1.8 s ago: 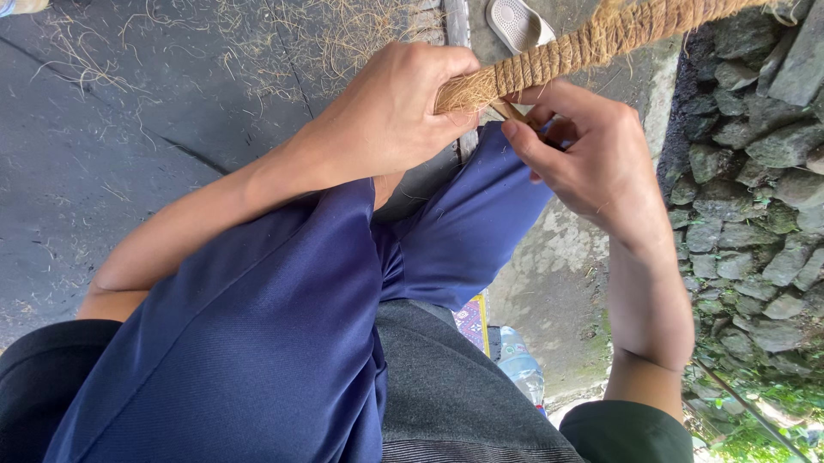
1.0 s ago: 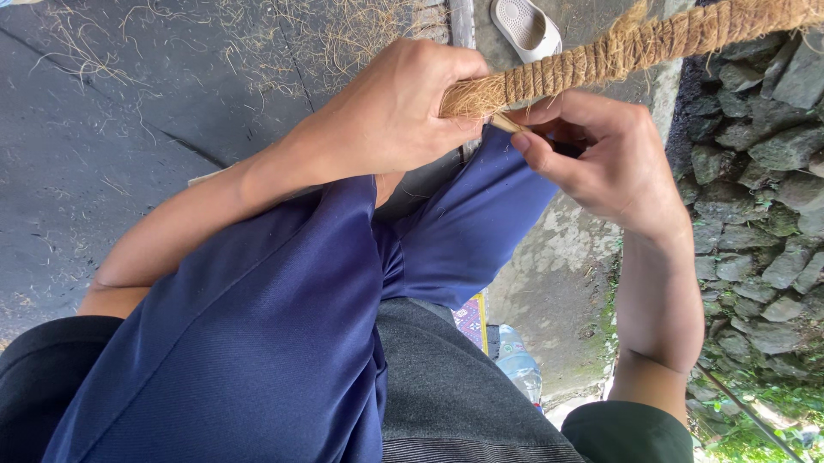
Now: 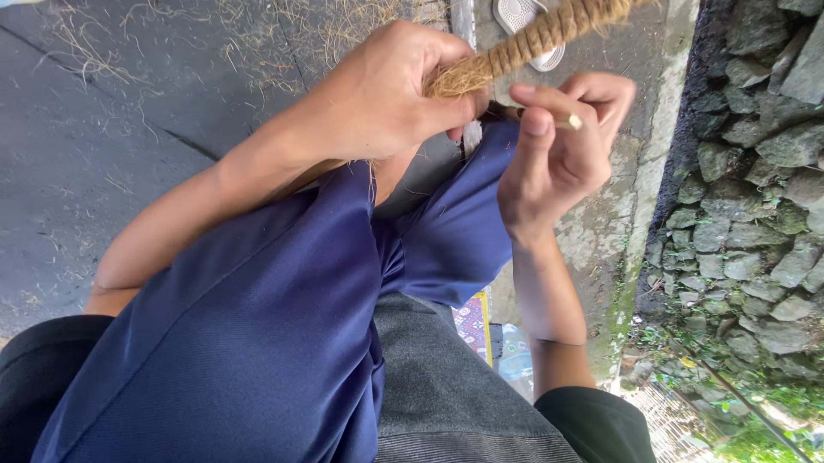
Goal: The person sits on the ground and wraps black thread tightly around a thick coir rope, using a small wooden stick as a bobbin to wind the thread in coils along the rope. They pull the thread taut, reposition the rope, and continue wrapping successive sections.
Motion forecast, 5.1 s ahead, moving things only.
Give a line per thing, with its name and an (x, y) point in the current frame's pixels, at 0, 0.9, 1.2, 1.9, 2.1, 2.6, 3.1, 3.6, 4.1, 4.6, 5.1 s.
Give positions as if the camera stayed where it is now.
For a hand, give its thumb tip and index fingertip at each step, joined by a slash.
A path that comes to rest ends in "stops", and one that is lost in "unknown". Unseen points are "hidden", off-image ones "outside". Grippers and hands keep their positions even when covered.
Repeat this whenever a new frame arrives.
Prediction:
coir-wrapped bamboo pole: (479, 71) (445, 33) (473, 44) (467, 33) (466, 36) (491, 83) (464, 38) (471, 46) (478, 63) (491, 64) (480, 58)
wooden bobbin stick with black thread: (525, 113) (520, 94) (548, 66) (518, 52) (532, 59) (537, 105) (579, 95) (561, 113) (530, 150) (444, 108) (447, 152)
left hand: (473, 105)/(470, 112) (463, 79)/(481, 51) (498, 90)/(471, 81) (488, 77)/(482, 67) (488, 71)/(503, 35) (503, 110)/(491, 87) (487, 72)/(478, 56) (492, 106)/(477, 77) (502, 115)/(505, 106) (499, 124)/(496, 107) (490, 84)/(473, 50)
right hand: (528, 111)/(525, 95) (559, 155)/(557, 122) (601, 122)/(603, 77) (499, 121)/(512, 67) (498, 122)/(542, 67) (521, 109)/(535, 97) (578, 105)/(578, 80) (561, 124)/(584, 91) (518, 128)/(542, 132) (517, 115)/(519, 70) (450, 131)/(473, 110)

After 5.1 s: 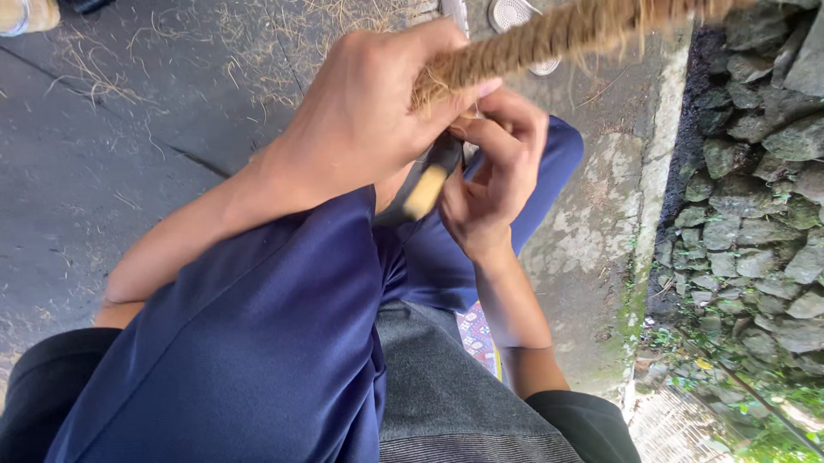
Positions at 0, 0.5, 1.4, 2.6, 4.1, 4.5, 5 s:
coir-wrapped bamboo pole: (470, 64) (438, 42) (443, 50) (435, 46) (447, 76) (454, 71) (452, 51)
wooden bobbin stick with black thread: (443, 157) (475, 133) (507, 130) (501, 141) (484, 154) (479, 134) (481, 134)
left hand: (481, 89)/(463, 57) (489, 73)/(457, 74) (480, 91)/(470, 90) (485, 91)/(462, 77) (481, 125)/(456, 105) (463, 107)/(446, 79) (443, 81)/(424, 33)
right hand: (446, 137)/(466, 116) (466, 128)/(493, 119) (494, 132)/(522, 130) (497, 157)/(494, 162) (473, 153)/(487, 124) (462, 126)/(474, 108) (473, 137)/(488, 125)

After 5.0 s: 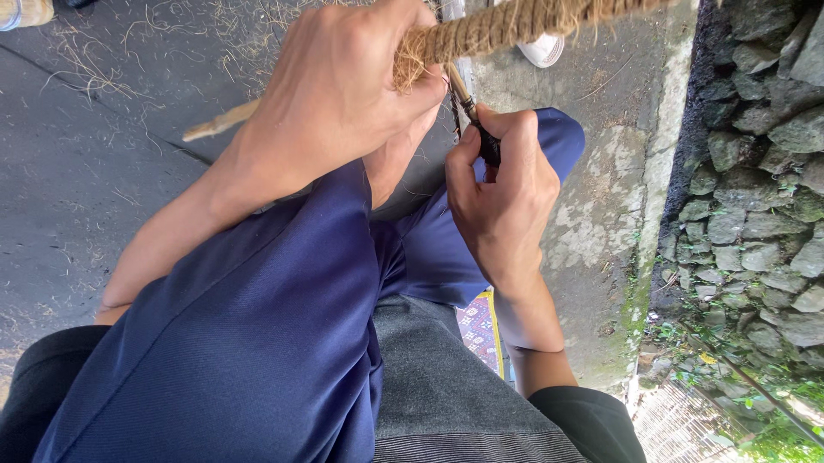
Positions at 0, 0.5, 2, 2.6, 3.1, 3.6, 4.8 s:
coir-wrapped bamboo pole: (448, 41) (448, 51) (427, 41) (395, 20) (353, 18) (332, 13) outside
wooden bobbin stick with black thread: (479, 126) (490, 128) (549, 107) (534, 103) (569, 99) (576, 111) (596, 207)
left hand: (439, 71)/(419, 22) (438, 83)/(433, 41) (450, 72)/(451, 91) (441, 40)/(439, 53) (413, 9)/(423, 37) (381, 10)/(409, 34) outside/(376, 20)
right hand: (471, 129)/(486, 117) (491, 132)/(499, 129) (541, 129)/(547, 72) (577, 105)/(549, 42) (635, 92)/(580, 72) (631, 98)/(589, 93) (580, 186)/(580, 226)

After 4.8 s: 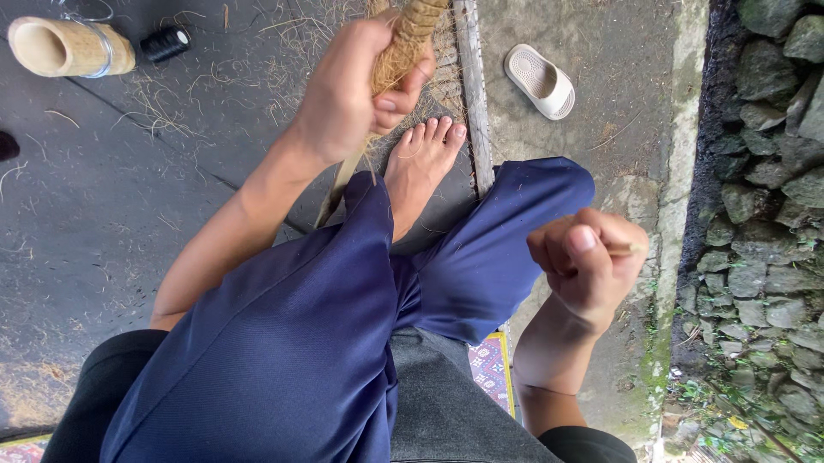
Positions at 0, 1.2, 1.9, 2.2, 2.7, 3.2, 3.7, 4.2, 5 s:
coir-wrapped bamboo pole: (402, 51) (479, 100) (490, 128) (478, 177) (429, 48) (430, 38) (435, 82) (442, 79) (511, 242)
wooden bobbin stick with black thread: (605, 250) (700, 193) (688, 50) (692, 40) (605, 250) (608, 303) (609, 213) (613, 232) (646, 118)
left hand: (392, 32)/(409, 81) (477, 115)/(455, 95) (481, 143)/(467, 121) (473, 192)/(474, 171) (447, 54)/(428, 34) (449, 44)/(443, 20) (432, 56)/(468, 76) (445, 50)/(471, 96) (499, 244)/(477, 255)
right hand: (590, 230)/(591, 268) (654, 143)/(620, 204) (637, 45)/(651, 94) (625, 78)/(643, 89) (563, 227)/(589, 251) (572, 260)/(585, 293) (583, 184)/(587, 226) (583, 203)/(588, 244) (616, 91)/(677, 124)

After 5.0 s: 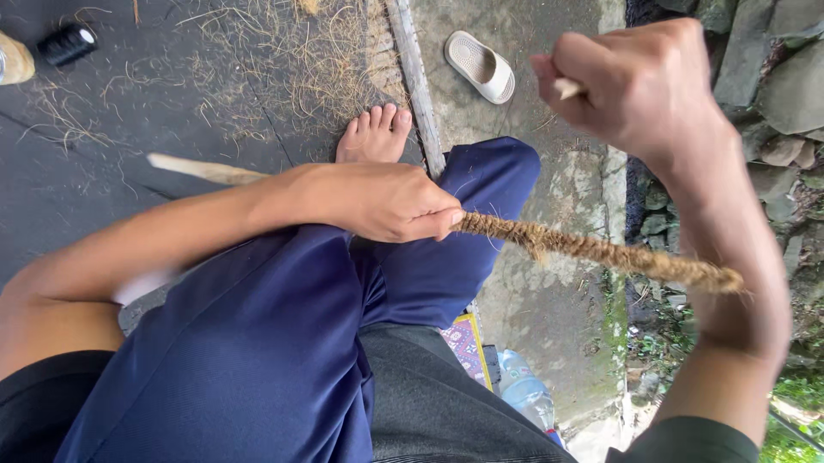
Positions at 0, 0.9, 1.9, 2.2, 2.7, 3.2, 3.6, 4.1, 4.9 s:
coir-wrapped bamboo pole: (463, 221) (409, 67) (445, 218) (430, 107) (431, 70) (464, 108) (478, 118) (455, 82) (426, 65)
wooden bobbin stick with black thread: (572, 89) (505, 221) (586, 132) (472, 218) (485, 192) (504, 207) (494, 189) (554, 191) (544, 193)
left hand: (452, 224)/(433, 238) (406, 56)/(412, 110) (427, 224)/(428, 218) (447, 115)/(433, 113) (432, 97)/(435, 106) (451, 129)/(452, 109) (461, 132)/(445, 126) (450, 97)/(429, 85) (425, 84)/(425, 65)
right hand: (542, 65)/(599, 92) (471, 186)/(501, 219) (538, 132)/(580, 144) (450, 194)/(480, 179) (454, 159)/(481, 198) (480, 177)/(486, 213) (586, 176)/(522, 197) (617, 158)/(571, 162) (552, 163)/(541, 181)

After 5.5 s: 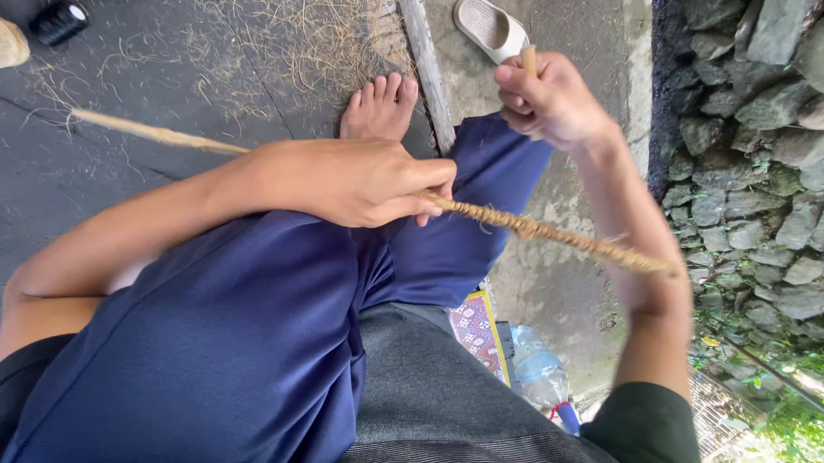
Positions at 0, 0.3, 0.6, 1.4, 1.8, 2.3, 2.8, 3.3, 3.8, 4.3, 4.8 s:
coir-wrapped bamboo pole: (438, 202) (420, 177) (400, 135) (473, 35) (475, 71) (477, 85) (474, 90) (471, 96) (469, 102) (428, 87) (438, 85)
wooden bobbin stick with black thread: (528, 75) (541, 73) (490, 139) (557, 228) (542, 177) (545, 233) (542, 225) (545, 215) (545, 214) (518, 178) (507, 179)
left hand: (432, 216)/(436, 203) (420, 173)/(415, 148) (413, 129)/(428, 108) (458, 57)/(464, 40) (451, 86)/(455, 71) (457, 87)/(458, 92) (457, 82)/(457, 93) (453, 93)/(452, 102) (449, 99)/(451, 106) (423, 74)/(439, 99) (425, 88)/(453, 119)
right hand: (501, 77)/(525, 99) (505, 80)/(529, 118) (457, 115)/(473, 140) (505, 176)/(534, 217) (507, 152)/(525, 184) (511, 197)/(516, 229) (519, 194)/(524, 231) (520, 190)/(528, 223) (518, 187)/(528, 223) (489, 160)/(498, 199) (473, 155)/(488, 193)

